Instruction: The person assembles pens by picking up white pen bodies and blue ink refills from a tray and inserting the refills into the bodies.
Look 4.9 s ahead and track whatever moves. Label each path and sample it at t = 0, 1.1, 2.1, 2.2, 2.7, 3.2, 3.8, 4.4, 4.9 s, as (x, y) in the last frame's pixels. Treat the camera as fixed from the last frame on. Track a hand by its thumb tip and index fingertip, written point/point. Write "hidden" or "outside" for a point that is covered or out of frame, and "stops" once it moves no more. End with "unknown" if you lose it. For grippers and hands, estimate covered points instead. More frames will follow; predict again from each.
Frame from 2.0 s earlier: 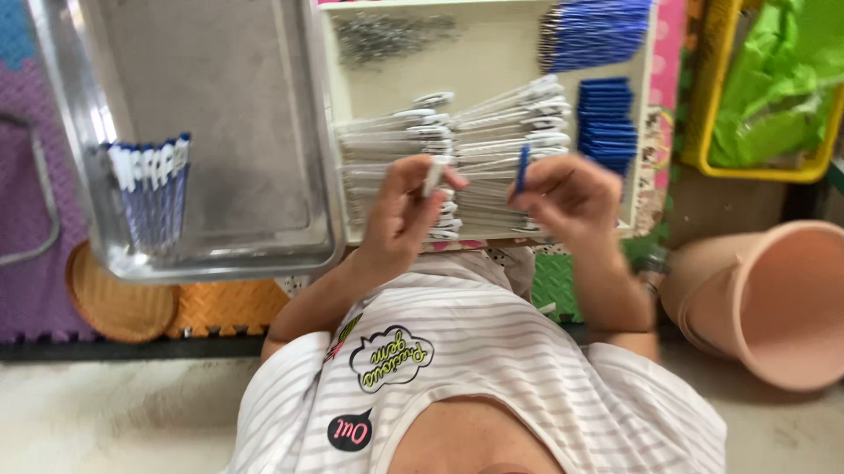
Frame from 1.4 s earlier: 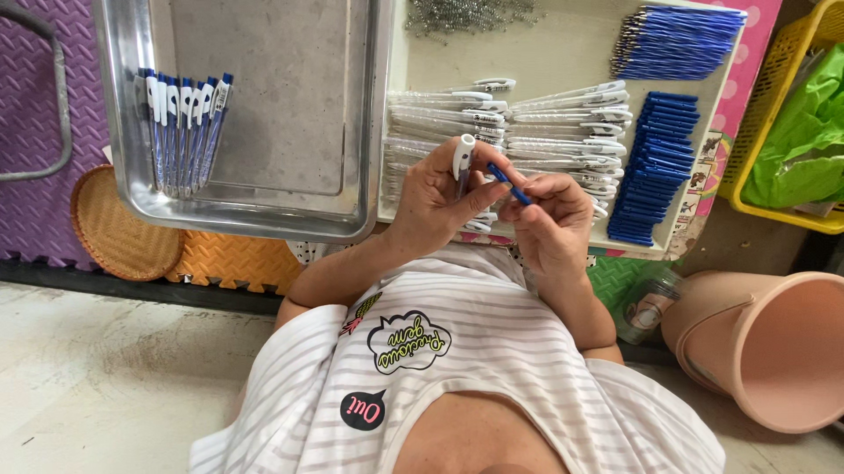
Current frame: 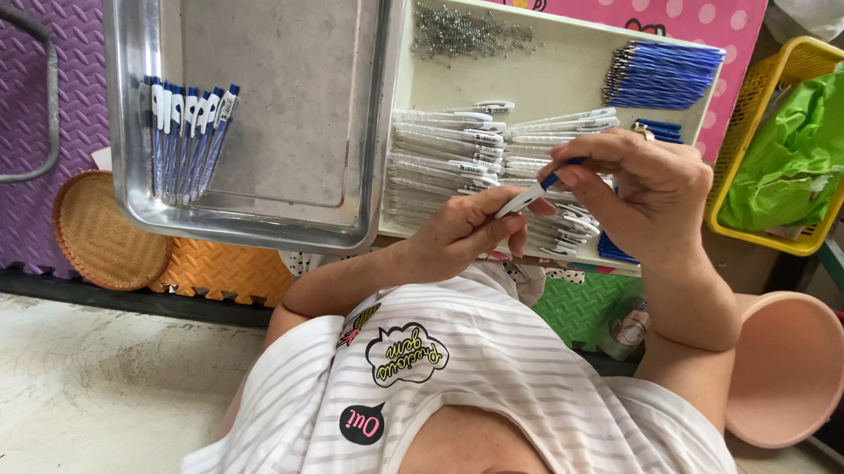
white and clear pen body: (512, 207) (522, 202) (520, 167) (523, 171) (515, 173) (505, 166) (521, 179) (502, 186) (492, 165)
blue pen plunger: (561, 172) hidden (564, 121) (565, 130) (562, 139) (546, 129) (579, 130) (549, 120) (525, 112)
left hand: (517, 223)/(550, 208) (522, 222)/(552, 207) (522, 195)/(548, 174) (524, 194)/(542, 192) (513, 187)/(526, 182) (502, 183)/(514, 177) (514, 205)/(516, 218) (499, 207)/(533, 205) (489, 190)/(508, 194)
right hand: (560, 168)/(563, 155) (558, 179)/(553, 163) (541, 187)/(586, 90) (496, 187)/(507, 125) (555, 182)/(480, 146) (521, 184)/(475, 108) (615, 87)/(473, 128) (540, 106)/(446, 124) (470, 171)/(448, 111)

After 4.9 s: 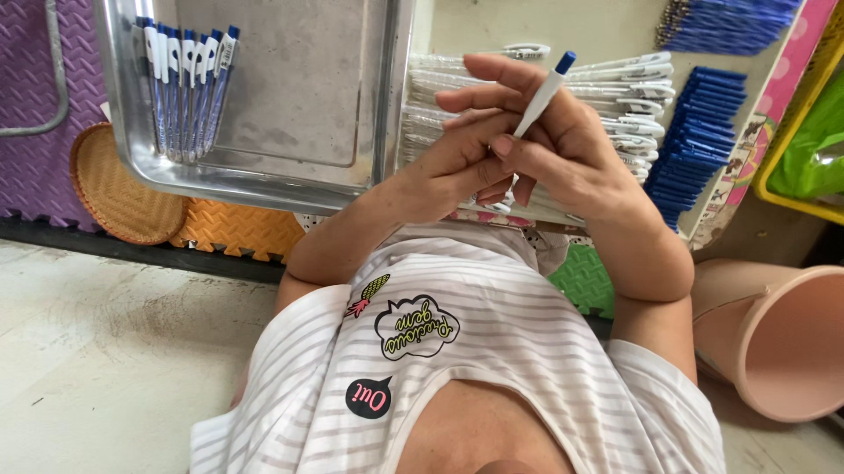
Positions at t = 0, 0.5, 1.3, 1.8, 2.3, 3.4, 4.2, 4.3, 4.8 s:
white and clear pen body: (522, 128) (312, 40) (223, 76) (230, 83) stops
blue pen plunger: (566, 62) outside (235, 20) (244, 25) stops
blue ink refill: hidden hidden hidden hidden hidden hidden (637, 176) (629, 172) (593, 167)
left hand: (517, 157)/(538, 162) (316, 56)/(296, 17) (230, 89)/(202, 76) (370, 18)/(377, 27) outside (455, 125)/(466, 112) (489, 178)/(493, 157) stops
right hand: (497, 134)/(473, 61) (655, 179)/(649, 116) (666, 180)/(656, 142) (748, 207)/(745, 174) (731, 198)/(724, 167) unknown

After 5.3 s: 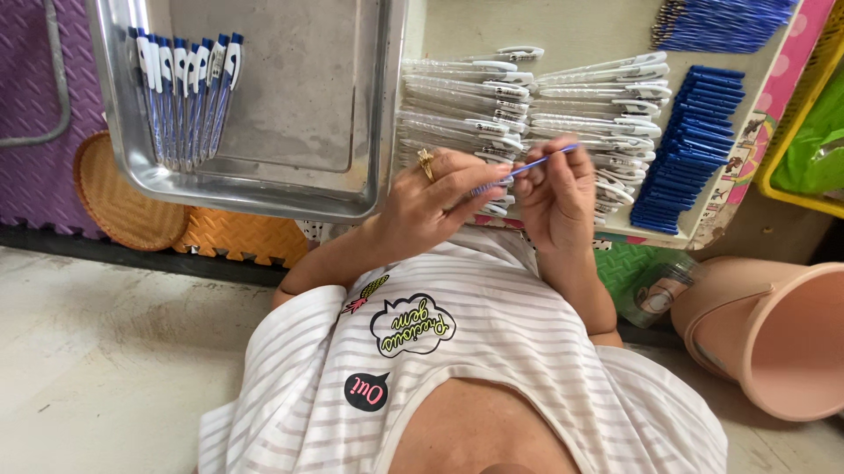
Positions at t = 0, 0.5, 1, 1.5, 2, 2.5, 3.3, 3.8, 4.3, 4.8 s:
blue ink refill: (524, 169) (647, 205) (625, 187) (609, 186) (579, 177) (554, 163) hidden hidden hidden hidden
small metal spring: (484, 188) (624, 225) (601, 204) (566, 208) (527, 194) hidden hidden hidden hidden hidden
white and clear pen body: hidden hidden (542, 44) (481, 210) (493, 214) (497, 192) (469, 182) (465, 174) (468, 172) (479, 174)
left hand: (500, 197)/(506, 171) (481, 37)/(509, 40) (548, 45)/(553, 32) (508, 217)/(536, 171) (504, 231)/(529, 190) (509, 206)/(531, 169) (476, 197)/(490, 166) (469, 183)/(482, 155) (476, 183)/(489, 155) (506, 196)/(518, 164)
right hand: (561, 160)/(553, 148) (676, 188)/(669, 178) (657, 171)/(652, 162) (650, 177)/(641, 164) (623, 166)/(617, 153) (561, 153)/(608, 119) (764, 111)/(747, 101) (769, 65)/(766, 76) (775, 65)/(770, 77) (718, 149)/(717, 151)

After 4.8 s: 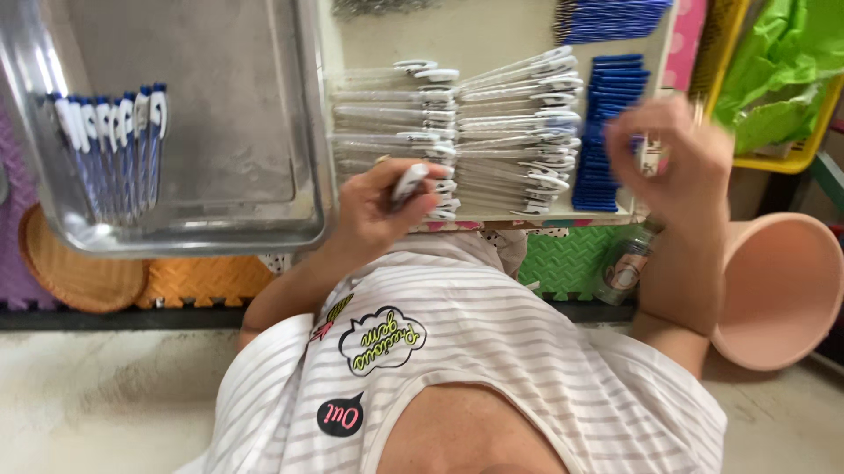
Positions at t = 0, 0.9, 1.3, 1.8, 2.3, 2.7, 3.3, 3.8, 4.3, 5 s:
white and clear pen body: (406, 187) (423, 209) (452, 212) (461, 224) (463, 217) (461, 215) (453, 202) (460, 195) (461, 174) (455, 174)
blue pen plunger: (636, 142) (508, 204) (542, 180) (537, 177) (525, 177) (512, 177) (493, 158) (491, 156) (488, 133) (485, 129)
left hand: (434, 203)/(440, 173) (470, 215)/(468, 203) (460, 223)/(488, 178) (467, 238)/(505, 191) (469, 232)/(505, 213) (466, 229)/(505, 219) (462, 224)/(500, 196) (473, 219)/(491, 179) (464, 199)/(486, 185) (463, 193)/(482, 188)
right hand: (618, 130)/(616, 133) (530, 215)/(536, 196) (575, 187)/(571, 164) (561, 173)/(560, 152) (518, 171)/(519, 163) (508, 178)/(503, 163) (519, 185)/(502, 139) (473, 190)/(497, 121) (432, 187)/(434, 149) (486, 118)/(413, 120)

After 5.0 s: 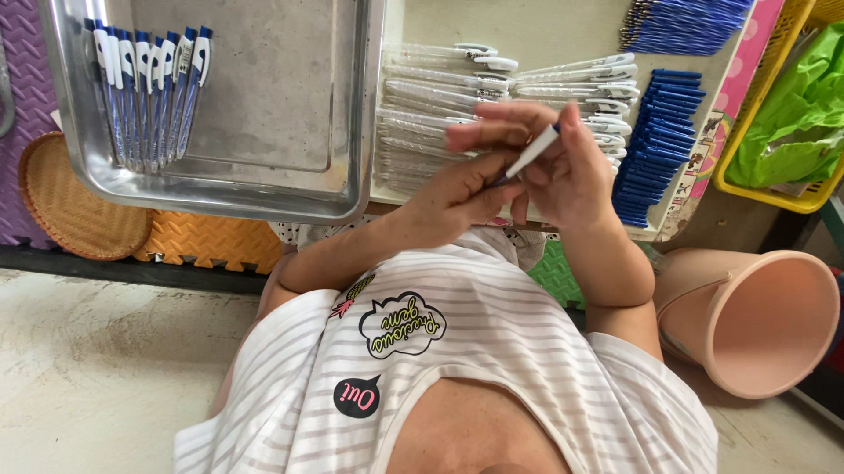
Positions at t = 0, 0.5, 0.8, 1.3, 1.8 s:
left hand: (522, 189)/(540, 186) (508, 183)/(535, 166) (512, 192)/(535, 180) (508, 191)/(531, 174) (504, 185)/(529, 174)
right hand: (565, 115)/(480, 106) (478, 163)/(472, 106) (614, 108)/(483, 101) (585, 115)/(475, 124) (475, 182)/(479, 104)

